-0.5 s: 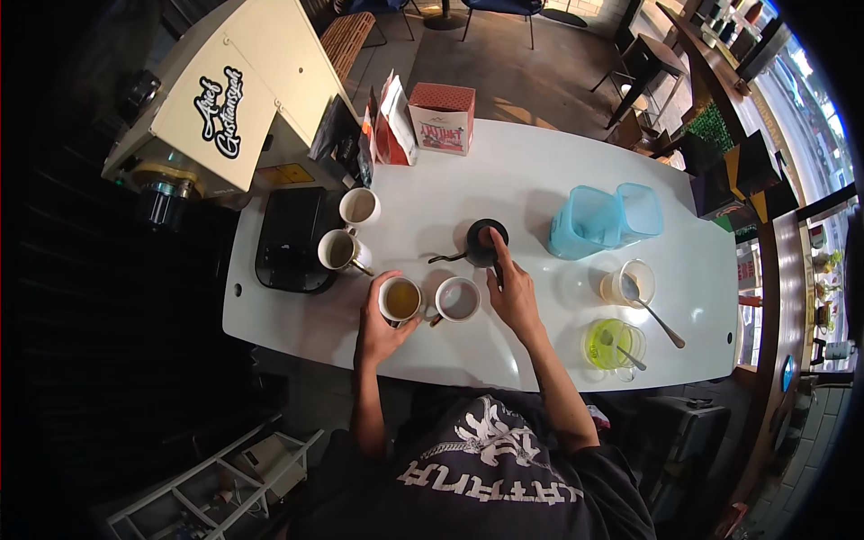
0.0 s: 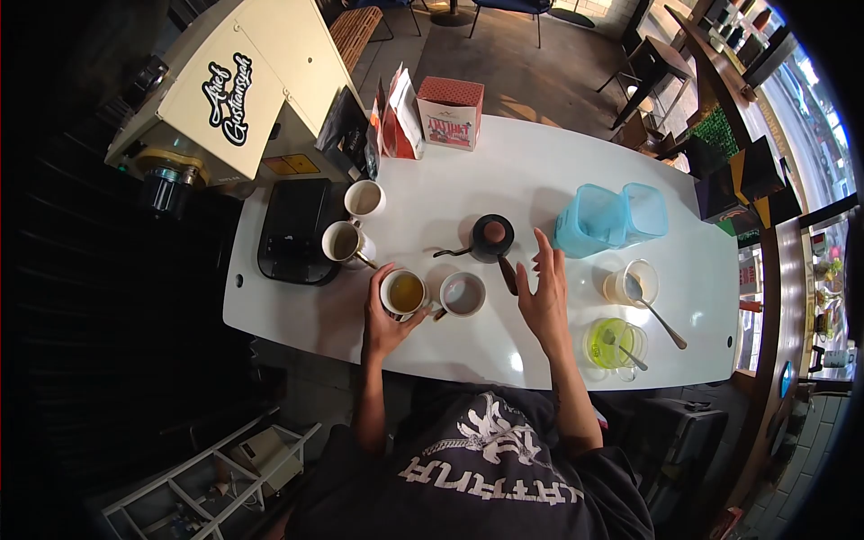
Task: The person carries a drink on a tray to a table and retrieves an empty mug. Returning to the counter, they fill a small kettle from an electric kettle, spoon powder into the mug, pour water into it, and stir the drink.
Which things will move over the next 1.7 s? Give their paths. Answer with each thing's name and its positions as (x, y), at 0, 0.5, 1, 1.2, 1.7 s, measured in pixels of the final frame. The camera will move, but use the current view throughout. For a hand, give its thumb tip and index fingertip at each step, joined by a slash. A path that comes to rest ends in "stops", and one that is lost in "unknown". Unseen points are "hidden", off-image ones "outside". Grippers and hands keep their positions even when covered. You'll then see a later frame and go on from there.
white mug with yellow drink: (404, 293) (387, 292) (492, 305) (566, 342) (569, 345)
left hand: (428, 310)/(395, 264) (413, 306)/(382, 268) (517, 341)/(498, 260) (573, 375)/(588, 312) (570, 364)/(589, 326)
right hand: (520, 268)/(540, 230) (573, 294)/(578, 274) (645, 371)/(648, 390) (646, 369)/(647, 391) (639, 359)/(639, 373)

